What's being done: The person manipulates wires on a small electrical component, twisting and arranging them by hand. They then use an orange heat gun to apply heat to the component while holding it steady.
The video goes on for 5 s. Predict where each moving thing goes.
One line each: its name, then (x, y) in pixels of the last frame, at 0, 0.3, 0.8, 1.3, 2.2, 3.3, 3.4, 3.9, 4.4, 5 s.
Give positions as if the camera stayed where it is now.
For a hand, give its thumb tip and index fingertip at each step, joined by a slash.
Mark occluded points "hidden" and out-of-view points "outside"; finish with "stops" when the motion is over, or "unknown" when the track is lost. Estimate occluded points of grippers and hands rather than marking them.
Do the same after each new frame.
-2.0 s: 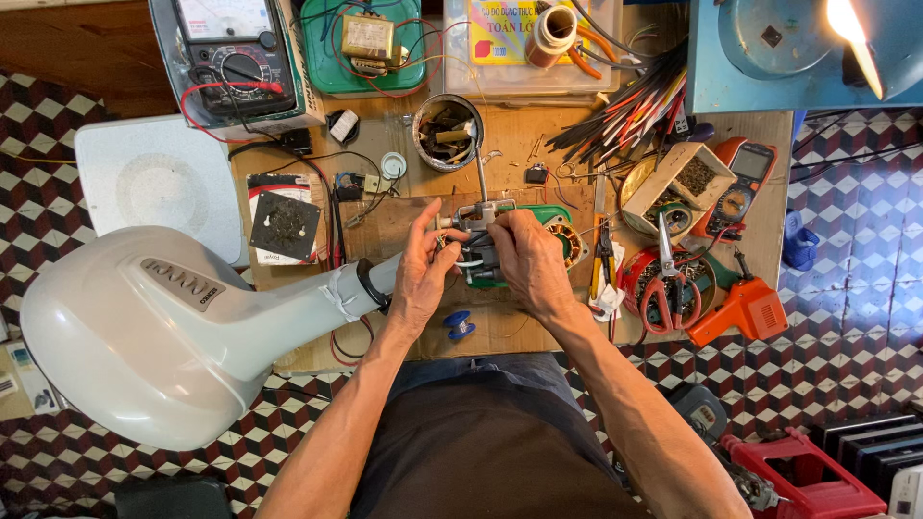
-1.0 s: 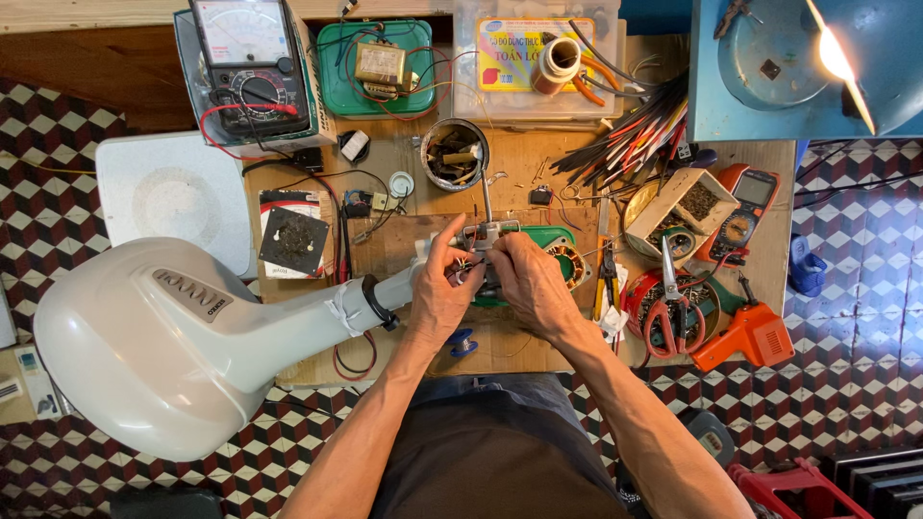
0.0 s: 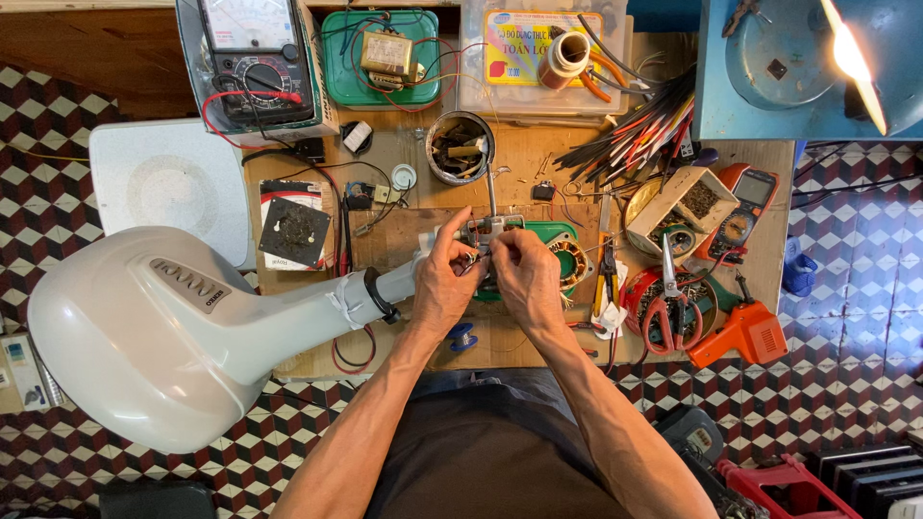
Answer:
left hand: (487, 262)/(468, 209) (488, 264)/(464, 205) (488, 267)/(474, 205) (488, 267)/(478, 207) (489, 269)/(482, 209) (490, 273)/(485, 213) (486, 274)/(485, 214) (484, 268)/(487, 224) (482, 268)/(485, 224) (477, 269)/(477, 240)
right hand: (495, 240)/(498, 239) (512, 237)/(514, 222) (509, 258)/(500, 247) (504, 269)/(498, 245) (507, 271)/(505, 250) (503, 269)/(503, 262) (503, 267)/(504, 264) (509, 275)/(509, 256) (503, 267)/(505, 262) (494, 258)/(490, 252)

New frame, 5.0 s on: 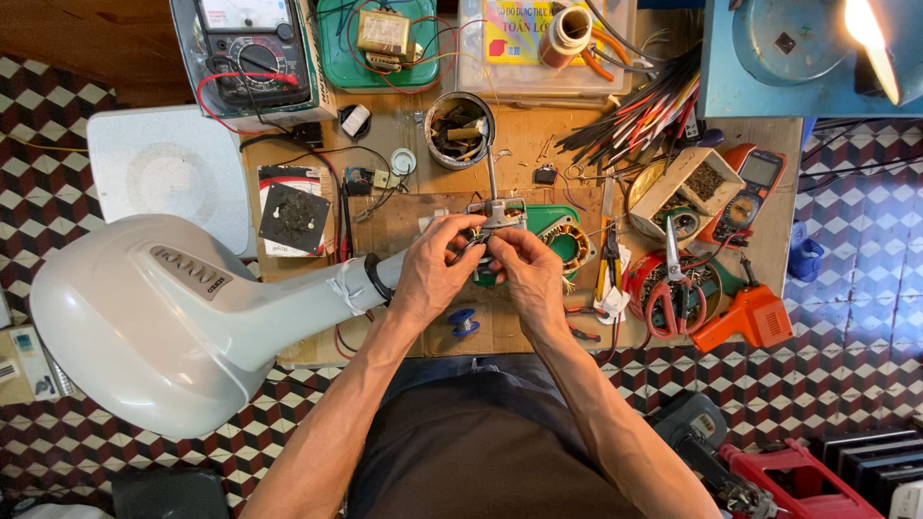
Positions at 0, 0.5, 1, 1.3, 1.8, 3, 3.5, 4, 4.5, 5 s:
left hand: (478, 253)/(477, 223) (477, 244)/(480, 229) (493, 249)/(495, 240) (484, 238)/(482, 231) (480, 230)/(479, 225) (470, 240)/(472, 237) (483, 245)/(480, 237) (482, 234)/(477, 228) (478, 236)/(471, 230) (471, 255)/(464, 232)

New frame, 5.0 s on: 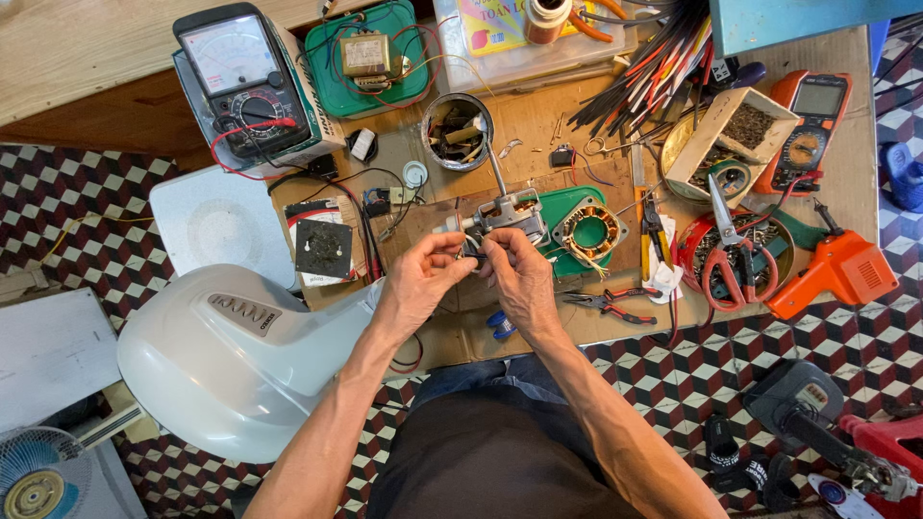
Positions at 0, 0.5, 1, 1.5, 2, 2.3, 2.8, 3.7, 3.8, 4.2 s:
left hand: (467, 266)/(461, 243) (476, 256)/(474, 246) (465, 249)/(463, 231) (466, 253)/(470, 244) (464, 248)/(469, 246) (462, 247)/(468, 246) (471, 245)/(473, 242) (473, 245)/(480, 240) (472, 249)/(474, 236) (475, 248)/(472, 238)

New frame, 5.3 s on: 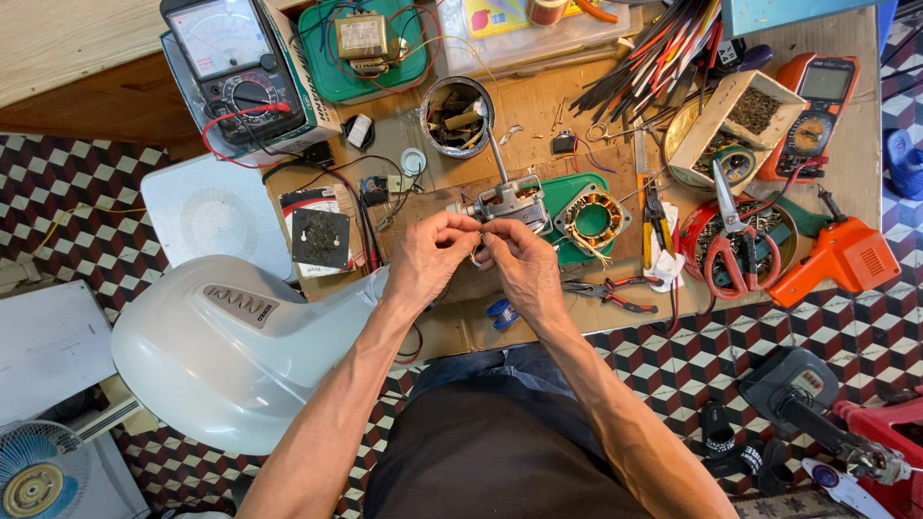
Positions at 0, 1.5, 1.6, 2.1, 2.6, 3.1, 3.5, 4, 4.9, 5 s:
left hand: (475, 235)/(474, 227) (478, 247)/(470, 228) (482, 247)/(468, 229) (479, 250)/(472, 236) (481, 249)/(476, 238) (476, 252)/(473, 251) (480, 253)/(469, 247) stops

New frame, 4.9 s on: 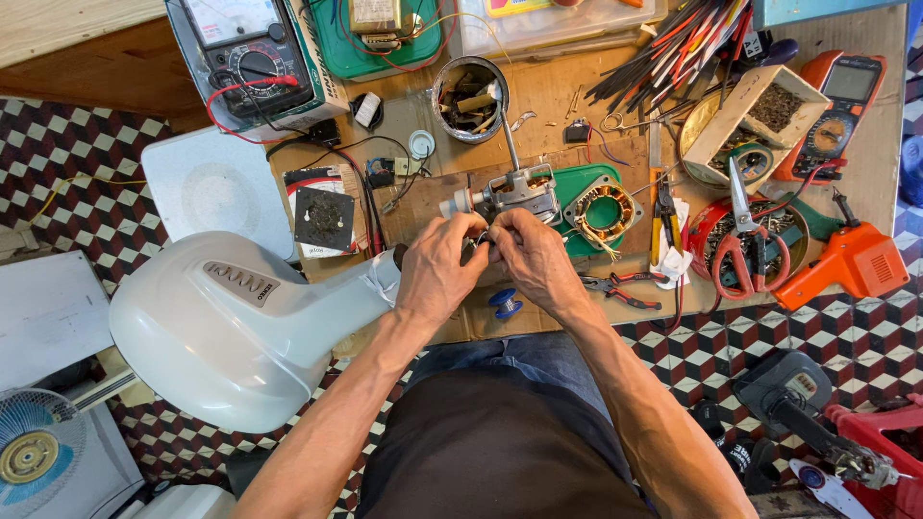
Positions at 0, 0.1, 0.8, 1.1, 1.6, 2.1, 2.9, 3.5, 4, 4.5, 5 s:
right hand: (495, 230)/(495, 234) (494, 231)/(495, 235) (493, 239)/(495, 227) (495, 238)/(498, 225) (497, 252)/(495, 238) (506, 226)/(499, 238) (514, 235)/(502, 231) (512, 242)/(504, 234) stops

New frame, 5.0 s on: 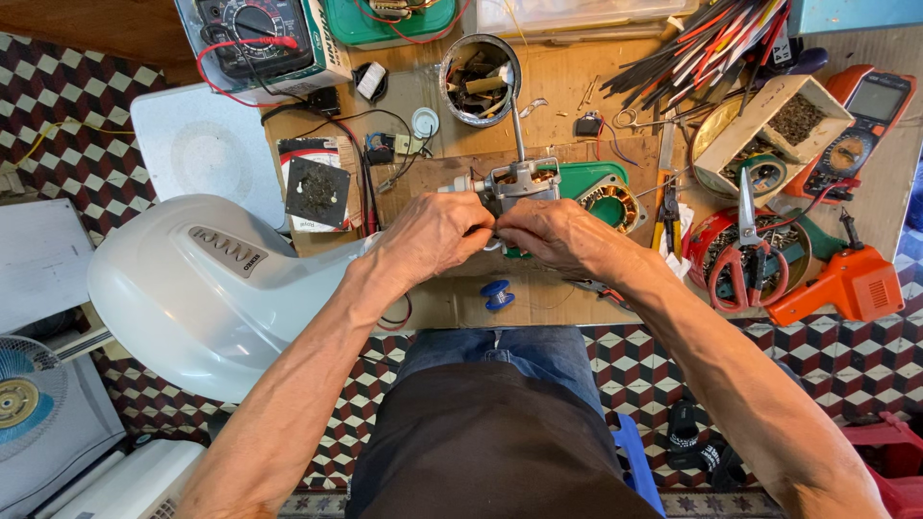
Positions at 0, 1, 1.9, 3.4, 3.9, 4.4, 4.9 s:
orange soldering gun: (858, 281) (858, 281) (858, 281) (858, 281) (858, 281) (900, 293) outside
bunch of thin motor wires with white sleeve: (493, 238) (493, 230) (488, 228) (491, 241) (511, 256) (508, 252) (552, 261)
left hand: (486, 234)/(484, 228) (486, 226)/(483, 216) (481, 235)/(475, 224) (483, 237)/(476, 229) (511, 244)/(500, 240) (507, 250)/(495, 243) (564, 259)/(552, 220)
right hand: (506, 237)/(499, 229) (510, 217)/(495, 217) (502, 235)/(507, 230) (586, 357)/(600, 331) (861, 343)/(853, 341) (864, 288)/(863, 289) outside

